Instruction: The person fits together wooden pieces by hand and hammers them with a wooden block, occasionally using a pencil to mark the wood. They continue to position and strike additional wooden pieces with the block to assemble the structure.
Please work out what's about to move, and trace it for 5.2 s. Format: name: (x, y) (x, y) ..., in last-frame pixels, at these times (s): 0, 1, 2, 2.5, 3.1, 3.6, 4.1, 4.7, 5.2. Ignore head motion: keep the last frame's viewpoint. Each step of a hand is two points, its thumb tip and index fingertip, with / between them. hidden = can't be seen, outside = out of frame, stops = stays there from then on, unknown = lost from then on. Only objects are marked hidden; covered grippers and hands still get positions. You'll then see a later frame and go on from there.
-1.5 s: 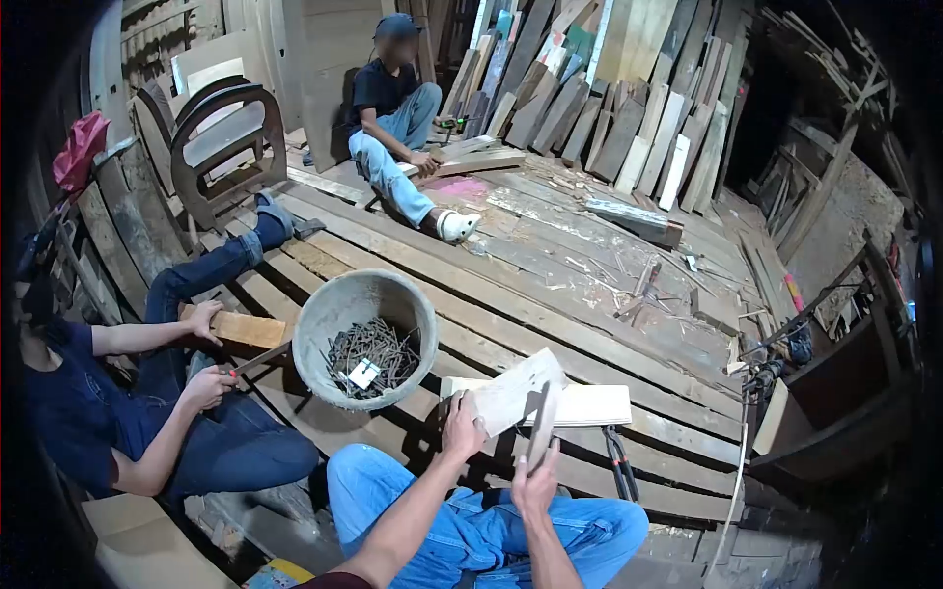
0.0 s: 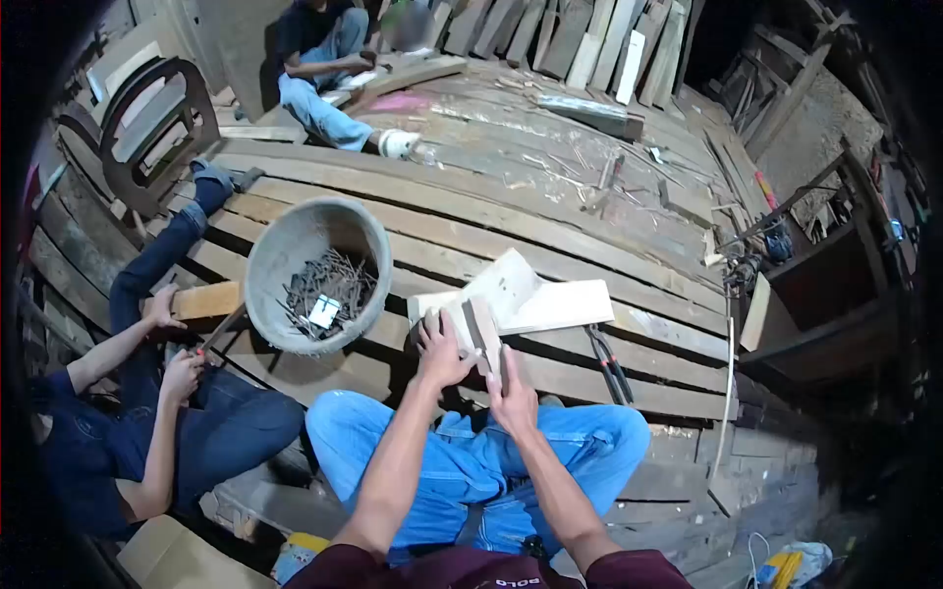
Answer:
narrow wooden block: (485, 337) (490, 339) (501, 328) (500, 326) (497, 332) (499, 337) (501, 328) (510, 328) (511, 334)
left hand: (476, 356)/(443, 310) (479, 351)/(435, 307) (478, 344)/(468, 309) stops
right hand: (490, 375)/(509, 347) (491, 375)/(514, 345) (493, 367)/(518, 341) (491, 366)/(517, 340) (489, 373)/(515, 346) (493, 378)/(518, 348) (494, 370)/(521, 341) (502, 370)/(531, 341) (503, 375)/(531, 347)

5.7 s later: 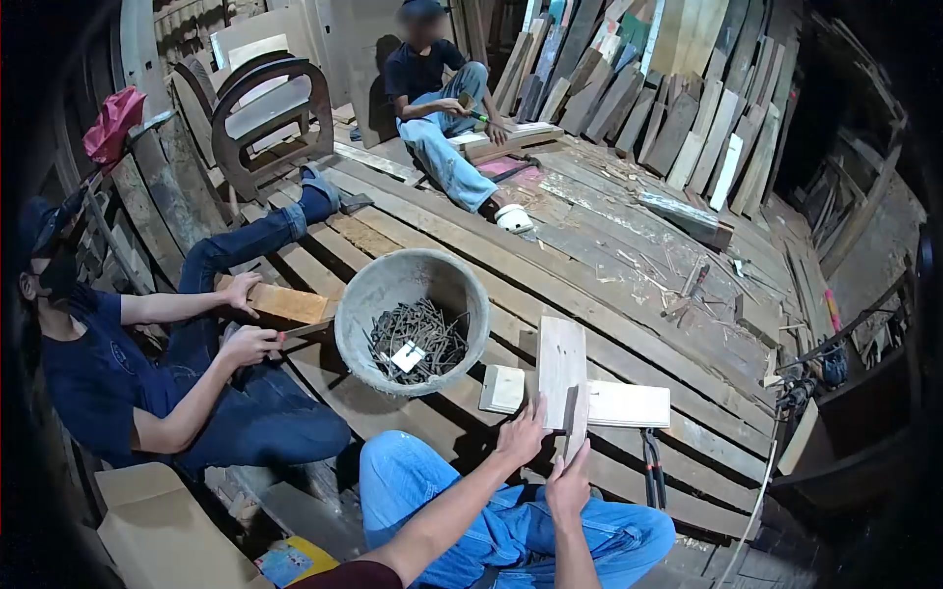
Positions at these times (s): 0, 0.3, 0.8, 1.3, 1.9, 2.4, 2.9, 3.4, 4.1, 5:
left hand: (548, 432)/(538, 394) (547, 430)/(539, 393) (538, 424)/(535, 390) (542, 412)/(533, 381) stops
right hand: (559, 461)/(593, 440) (557, 463)/(592, 443) (549, 457)/(583, 436) (545, 470)/(579, 449) (550, 449)/(582, 428) (545, 454)/(580, 434) (551, 446)/(552, 458) (557, 440)/(559, 453) stops

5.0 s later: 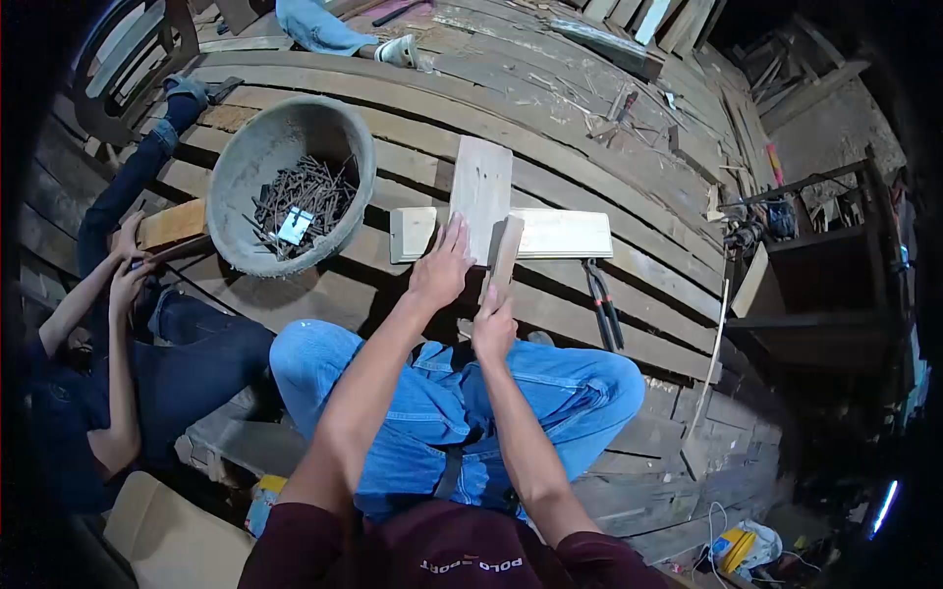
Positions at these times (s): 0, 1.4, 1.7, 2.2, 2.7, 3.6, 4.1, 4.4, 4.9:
narrow wooden block: (502, 264) (511, 252) (513, 247) (509, 248) (512, 257) (498, 223) (512, 255) (503, 252) (512, 252)
left hand: (469, 259)/(461, 221) (472, 261)/(464, 226) (471, 262)/(462, 228) (469, 257)/(464, 222) (473, 263)/(464, 225) (472, 246)/(477, 212) (478, 245)/(454, 195) (468, 226)/(455, 256) (479, 230)/(468, 246)
right hand: (492, 283)/(499, 297) (495, 275)/(497, 291) (500, 273)/(496, 282) (499, 271)/(507, 280) (495, 280)/(502, 292) (485, 239)/(501, 248) (488, 270)/(505, 274) (485, 271)/(506, 265) (494, 273)/(532, 266)

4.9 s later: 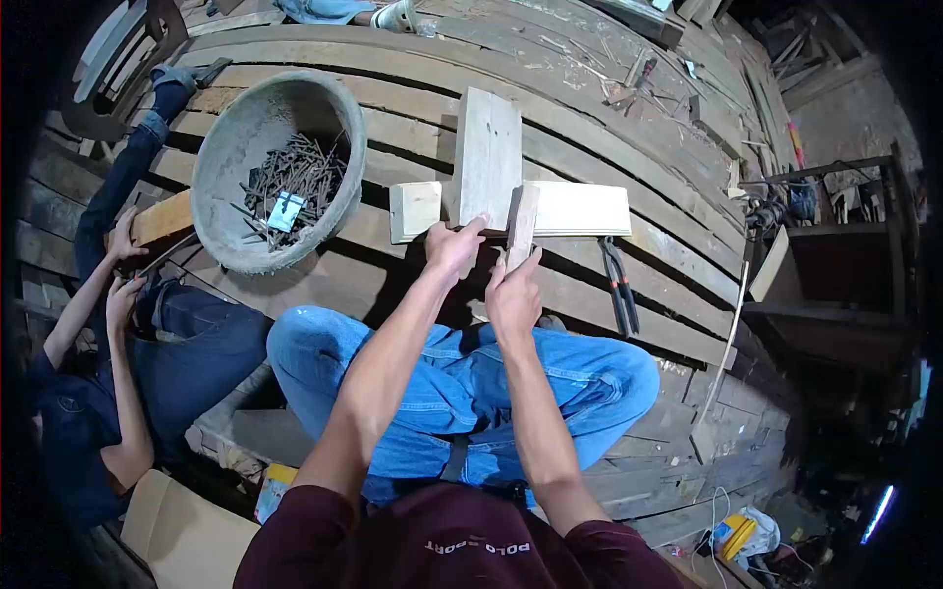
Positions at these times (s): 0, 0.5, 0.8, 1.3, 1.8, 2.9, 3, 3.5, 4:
wide pale wooden plank: (488, 159) (484, 159) (481, 157) (467, 157) (462, 154) (456, 156) stops
narrow wooden block: (522, 233) (520, 234) (519, 231) (525, 222) (526, 219) (525, 214) (525, 205) (516, 196) (512, 210)
left hand: (486, 209)/(474, 224) (481, 219)/(469, 246) (478, 226)/(454, 213) (499, 248)/(494, 200) (500, 203)/(503, 184) (500, 199)/(486, 159) (500, 199)/(482, 158) (497, 200)/(481, 159) (487, 192)/(461, 155)
right hand: (502, 257)/(543, 248) (495, 259)/(538, 250) (497, 261)/(538, 248) (501, 249)/(537, 244) (507, 250)/(533, 246) (510, 247)/(539, 232) (514, 243)/(543, 225) (506, 238)/(536, 222) (501, 253)/(528, 245)

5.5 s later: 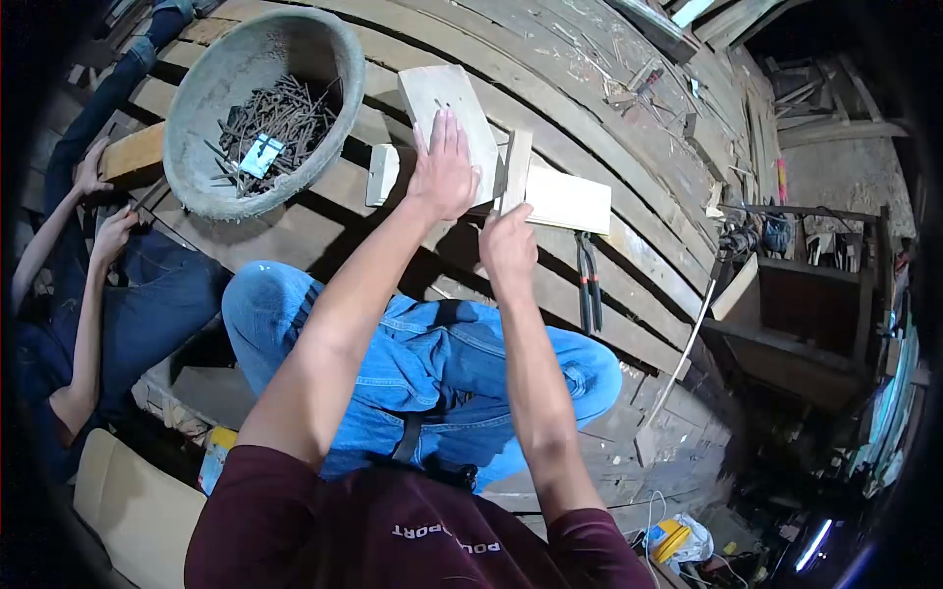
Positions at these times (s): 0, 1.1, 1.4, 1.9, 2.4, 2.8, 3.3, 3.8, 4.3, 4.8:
wide pale wooden plank: (451, 130) (451, 129) (451, 131) (451, 129) (455, 126) (456, 129) (462, 131) (461, 134) (464, 138) (467, 144)
narrow wooden block: (514, 180) (513, 178) (516, 172) (520, 174) (511, 198) (508, 208) (505, 202) (505, 207) (513, 200) (511, 214)
left hand: (477, 169)/(459, 127) (477, 169)/(459, 126) (477, 169)/(460, 126) (475, 169)/(459, 127) (474, 172)/(458, 128) (478, 179)/(464, 131) (477, 180)/(466, 133) (476, 181)/(465, 133) (469, 191)/(459, 146) (451, 205)/(446, 164)
right hand: (496, 213)/(518, 217) (492, 213)/(518, 215) (500, 207)/(520, 212) (491, 210)/(518, 212) (492, 239)/(517, 241) (479, 241)/(510, 238) (472, 243)/(512, 233) (471, 241)/(508, 234) (489, 238)/(521, 228) (486, 248)/(518, 232)

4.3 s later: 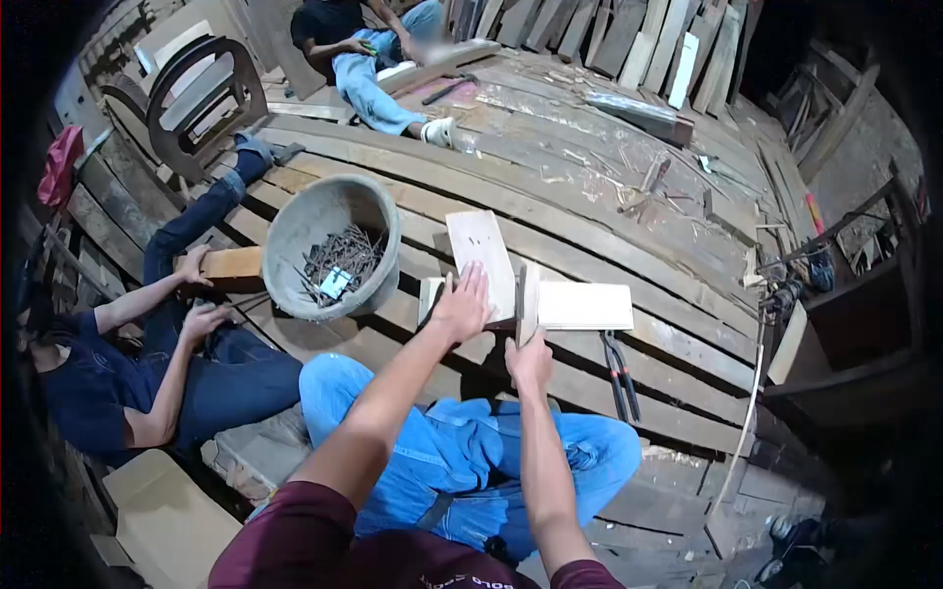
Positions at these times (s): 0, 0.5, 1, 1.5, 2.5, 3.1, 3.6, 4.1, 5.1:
narrow wooden block: (528, 309) (529, 321) (519, 340) (502, 355) (473, 303) (491, 291) (516, 274) (519, 266) (524, 273)
left hand: (491, 306)/(480, 272) (477, 318)/(472, 288) (471, 332)/(454, 292) (460, 338)/(444, 281) (460, 321)/(438, 262) (462, 322)/(438, 268) stops
right hand: (511, 342)/(539, 332) (511, 351)/(538, 337) (513, 377)/(534, 356) (512, 394)/(528, 369) (479, 331)/(476, 299) (493, 314)/(494, 287) (518, 293)/(522, 269) (502, 284)/(515, 261) (509, 289)/(527, 265)

